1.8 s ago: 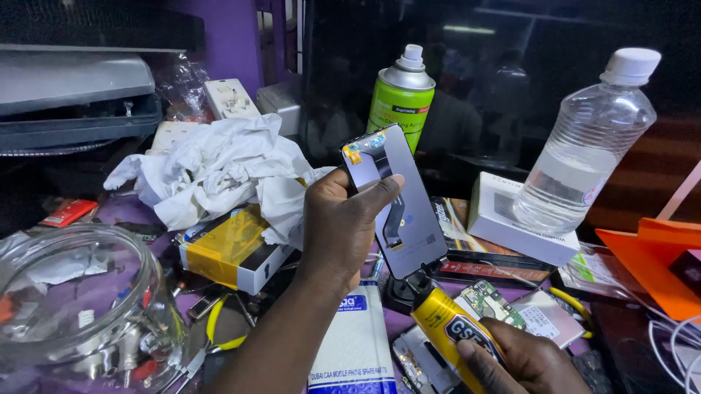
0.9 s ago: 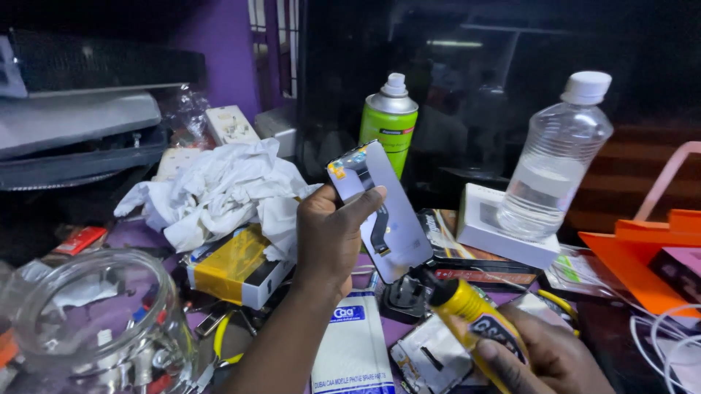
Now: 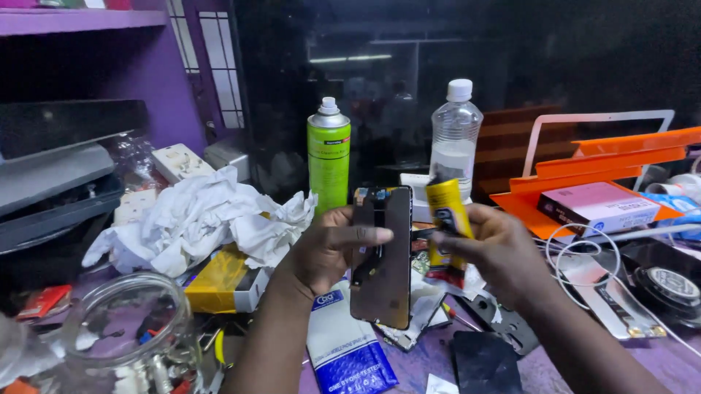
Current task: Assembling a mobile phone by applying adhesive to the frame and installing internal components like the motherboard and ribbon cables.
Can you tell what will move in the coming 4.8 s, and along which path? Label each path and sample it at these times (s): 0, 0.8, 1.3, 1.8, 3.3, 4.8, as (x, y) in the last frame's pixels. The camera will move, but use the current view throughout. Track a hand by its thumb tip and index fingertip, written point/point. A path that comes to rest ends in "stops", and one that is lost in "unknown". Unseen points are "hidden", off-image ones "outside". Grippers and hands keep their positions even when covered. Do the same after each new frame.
phone display panel with ribbon cable: (381, 257) (391, 272) (401, 279) (390, 297) (392, 299) (399, 298)
yellow glue tube: (448, 227) (401, 211) (416, 232) (413, 241) stops
small black glue cap: hidden hidden hidden (418, 185) (423, 201) (417, 221)
left hand: (386, 238)/(398, 221) (402, 262)/(364, 252) (409, 289)/(387, 282) (404, 295)/(394, 289) (406, 297)/(402, 288) (415, 294)/(405, 288)
right hand: (439, 240)/(437, 220) (496, 304)/(480, 300) (468, 235)/(452, 229) (426, 189)/(410, 186) (428, 194)/(415, 196) (415, 215)/(397, 202)

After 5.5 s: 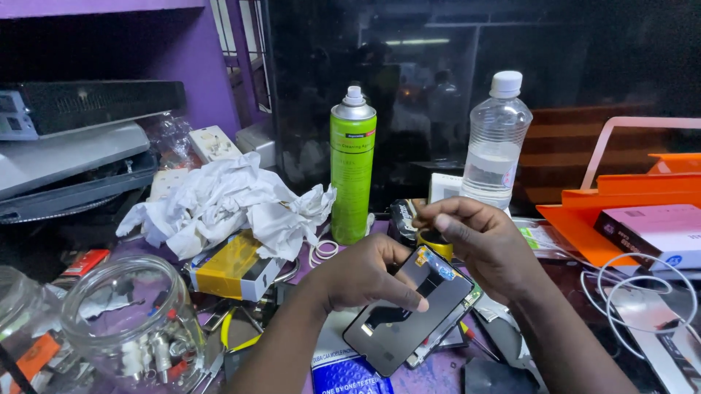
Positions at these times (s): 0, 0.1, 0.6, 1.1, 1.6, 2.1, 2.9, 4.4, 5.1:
phone display panel with ribbon cable: (409, 310) (408, 309) (412, 310) (362, 229) (262, 159) (369, 212) (434, 269) (491, 272) (555, 215)
yellow glue tube: (436, 248) (437, 249) (441, 248) (436, 227) (341, 235) (320, 263) stops
small black glue cap: (433, 231) (432, 231) (436, 231) (465, 187) (384, 252) (316, 305) stops
phone frame with motherboard: (449, 320) (449, 320) (449, 320) (449, 320) (449, 320) (449, 320) (449, 320) (449, 320) (459, 292)
left hand: (426, 308)/(416, 299) (425, 307)/(410, 299) (428, 306)/(415, 299) (369, 214)/(372, 198) (251, 144)/(235, 121) (365, 191)/(362, 183) (435, 239)/(425, 229) (398, 203)/(421, 254) (443, 350)/(422, 271)
right hand: (439, 223)/(424, 214) (438, 223)/(425, 222) (440, 221)/(438, 224) (468, 181)/(462, 175) (315, 243)/(314, 238) (418, 269)/(415, 275) (467, 264)/(465, 219) (487, 265)/(489, 259) (514, 235)/(513, 215)

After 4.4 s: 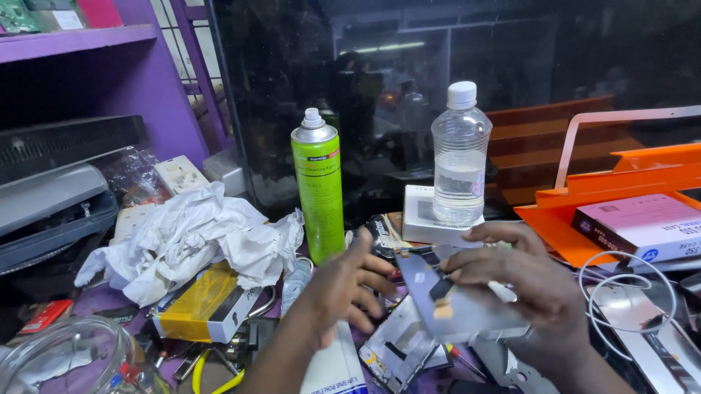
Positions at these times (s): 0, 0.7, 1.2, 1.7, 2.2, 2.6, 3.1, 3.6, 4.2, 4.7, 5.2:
phone display panel with ribbon cable: (460, 298) (523, 228) (501, 231) (535, 227) (511, 265) (526, 279) (475, 276) (521, 268) (520, 272) (502, 278) (485, 280)
phone frame with motherboard: (403, 343) (425, 323) (431, 324) (398, 274) (390, 240) (379, 255) (372, 243) (375, 250) (377, 253) (364, 251) (360, 259)
left hand: (366, 228)/(397, 275) (429, 374)/(403, 291) (420, 367)/(409, 281) (387, 283)/(389, 250) (380, 261)/(410, 232) (386, 279)/(425, 236) (384, 266)/(404, 226) (381, 274)/(421, 233) (381, 283)/(423, 234) (380, 290)/(409, 217) (380, 288)/(420, 232)
right hand: (456, 290)/(457, 284) (483, 252)/(482, 230) (492, 251)/(490, 224) (539, 246)/(529, 227) (506, 267)/(505, 259) (512, 282)/(512, 283) (483, 287)/(474, 261) (521, 280)/(503, 237) (524, 289)/(499, 242) (509, 291)/(484, 242) (491, 293)/(468, 251)

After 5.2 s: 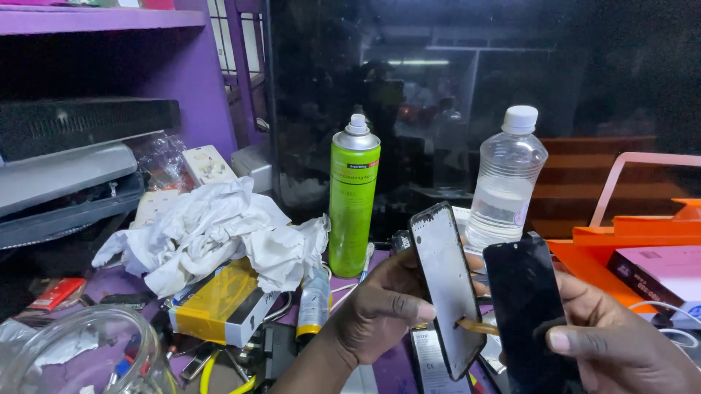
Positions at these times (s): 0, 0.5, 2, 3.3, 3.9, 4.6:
phone display panel with ribbon cable: (530, 317) (538, 308) (507, 321) (525, 328) (551, 333) (553, 328)
phone frame with motherboard: (447, 290) (442, 287) (431, 275) (458, 308) (465, 327) (467, 329)
left hand: (429, 316)/(472, 257) (422, 297)/(465, 262) (416, 292)/(445, 245) (442, 326)/(477, 282) (443, 353)/(484, 302) (445, 355)/(483, 286)
right hand: (538, 333)/(510, 282) (541, 320)/(516, 282) (512, 326)/(486, 298) (533, 326)/(496, 311) (556, 344)/(556, 343) (552, 342)/(549, 339)

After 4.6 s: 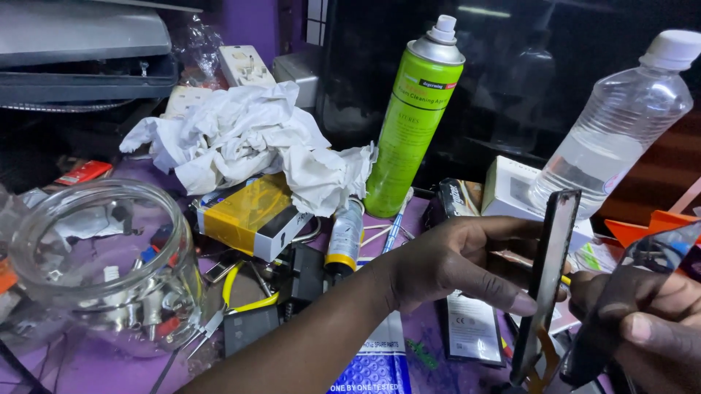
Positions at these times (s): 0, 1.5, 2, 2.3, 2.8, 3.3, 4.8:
phone display panel with ribbon cable: (624, 306) (602, 301) (598, 298) (600, 291) (603, 273) (612, 262) (631, 208)
phone frame with motherboard: (547, 287) (558, 292) (552, 272) (550, 264) (551, 262) (560, 250) (597, 187)
left hand: (521, 309)/(571, 244) (524, 318)/(576, 263) (538, 268)/(553, 265) (533, 281)/(551, 192) (498, 290)/(568, 245) (491, 279)/(546, 275) (524, 274)/(563, 250)
right hand: (620, 321)/(613, 317) (601, 305)/(571, 276) (600, 297)/(570, 273) (617, 299)/(584, 272) (614, 278)/(567, 261) (612, 268)/(604, 273) (645, 218)/(605, 190)

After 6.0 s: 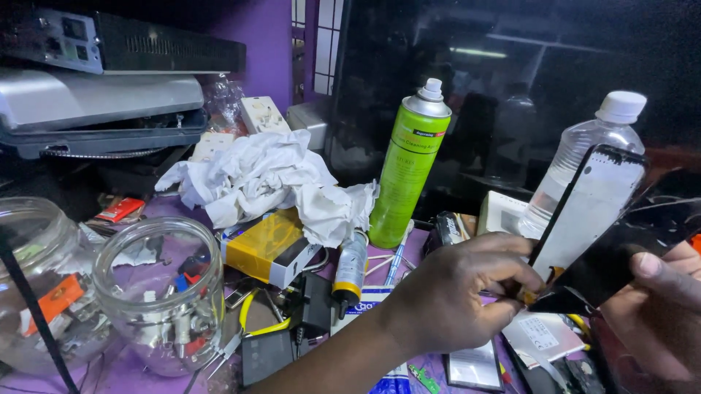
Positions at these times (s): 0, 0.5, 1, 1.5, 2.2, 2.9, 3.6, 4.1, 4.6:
phone display panel with ribbon cable: (616, 257) (618, 251) (619, 234) (573, 247) (507, 257) (503, 263) (496, 268) (490, 278) (481, 283)
phone frame with motherboard: (584, 219) (585, 220) (579, 220) (542, 225) (508, 233) (502, 244) (504, 248) (497, 262) (498, 265)
left hand: (513, 306)/(538, 286) (521, 313)/(556, 241) (527, 325)/(539, 209) (537, 267)/(520, 214) (500, 235)/(464, 206) (508, 250)/(507, 230) (495, 251)/(482, 222) (476, 259)/(473, 247) (474, 271)/(469, 255)
right hand: (628, 253)/(583, 231) (624, 251)/(668, 346) (630, 247)/(594, 237) (580, 258)/(574, 243) (515, 271)/(521, 257) (512, 272)/(513, 256) (503, 278)/(509, 267) (488, 289)/(498, 278) (483, 293)/(489, 286)

